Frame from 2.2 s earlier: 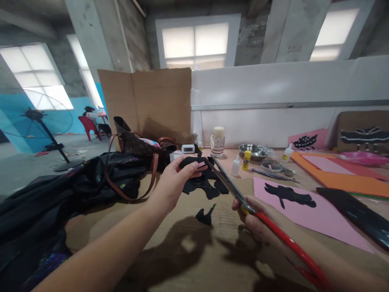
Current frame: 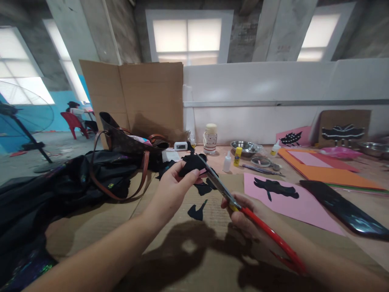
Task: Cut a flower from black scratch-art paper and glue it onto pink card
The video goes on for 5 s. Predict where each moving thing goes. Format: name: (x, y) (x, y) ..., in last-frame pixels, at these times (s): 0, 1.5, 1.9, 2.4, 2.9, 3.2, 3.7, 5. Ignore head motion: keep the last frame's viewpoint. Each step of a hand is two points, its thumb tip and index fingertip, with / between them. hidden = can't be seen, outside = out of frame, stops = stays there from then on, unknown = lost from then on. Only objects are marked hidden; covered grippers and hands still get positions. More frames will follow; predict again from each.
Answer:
black scratch-art scrap: (192, 164) (190, 158) (190, 160) (193, 162) (196, 160) (197, 162) (188, 154) (197, 161)
small pink petal template with black backing: (202, 171) (197, 165) (197, 169) (198, 174) (197, 164) (196, 166) (180, 153) (193, 164)
left hand: (202, 169)/(201, 166) (198, 161)/(196, 163) (197, 163)/(196, 163) (199, 168)/(198, 168) (204, 168)/(203, 171) (202, 167)/(199, 171) (185, 155)/(179, 161) (200, 166)/(194, 172)

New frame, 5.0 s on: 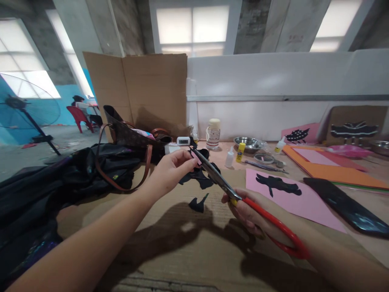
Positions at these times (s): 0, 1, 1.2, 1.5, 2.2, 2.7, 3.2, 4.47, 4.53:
small pink petal template with black backing: (196, 157) (198, 161) (198, 162) (199, 162) (199, 162) (199, 165) (202, 169) stops
left hand: (203, 159)/(197, 166) (205, 163)/(200, 168) (206, 163)/(200, 167) (207, 163)/(201, 167) (204, 159)/(201, 167) (204, 163)/(200, 172) (206, 166)/(201, 175) stops

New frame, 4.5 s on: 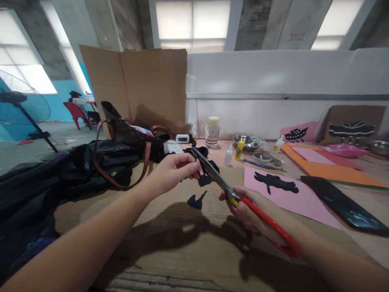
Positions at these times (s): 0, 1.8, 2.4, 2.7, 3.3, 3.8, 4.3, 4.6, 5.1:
large red-handled scissors: (235, 196) (235, 197) (238, 189) (244, 183) (252, 177) (254, 177) (255, 182) (245, 186) (242, 191)
black scratch-art scrap: (201, 155) (201, 157) (201, 196) stops
small pink petal template with black backing: (200, 168) (202, 174) (205, 176) (228, 187) (235, 183) (235, 179) (223, 160) (218, 153) (217, 153)
left hand: (205, 165)/(199, 174) (209, 173)/(202, 180) (210, 175)/(203, 183) (229, 185)/(224, 195) (238, 185)/(231, 192) (241, 189)/(234, 190) (231, 167)/(223, 169) (229, 159)/(219, 162) (228, 158)/(216, 159)
right hand: (233, 202)/(220, 200) (234, 205)/(221, 202) (235, 190)/(222, 189) (227, 193)/(228, 184) (236, 188)/(235, 176) (236, 186)/(238, 172) (238, 184)/(236, 175) (235, 192)/(229, 185) (230, 196)/(225, 188)

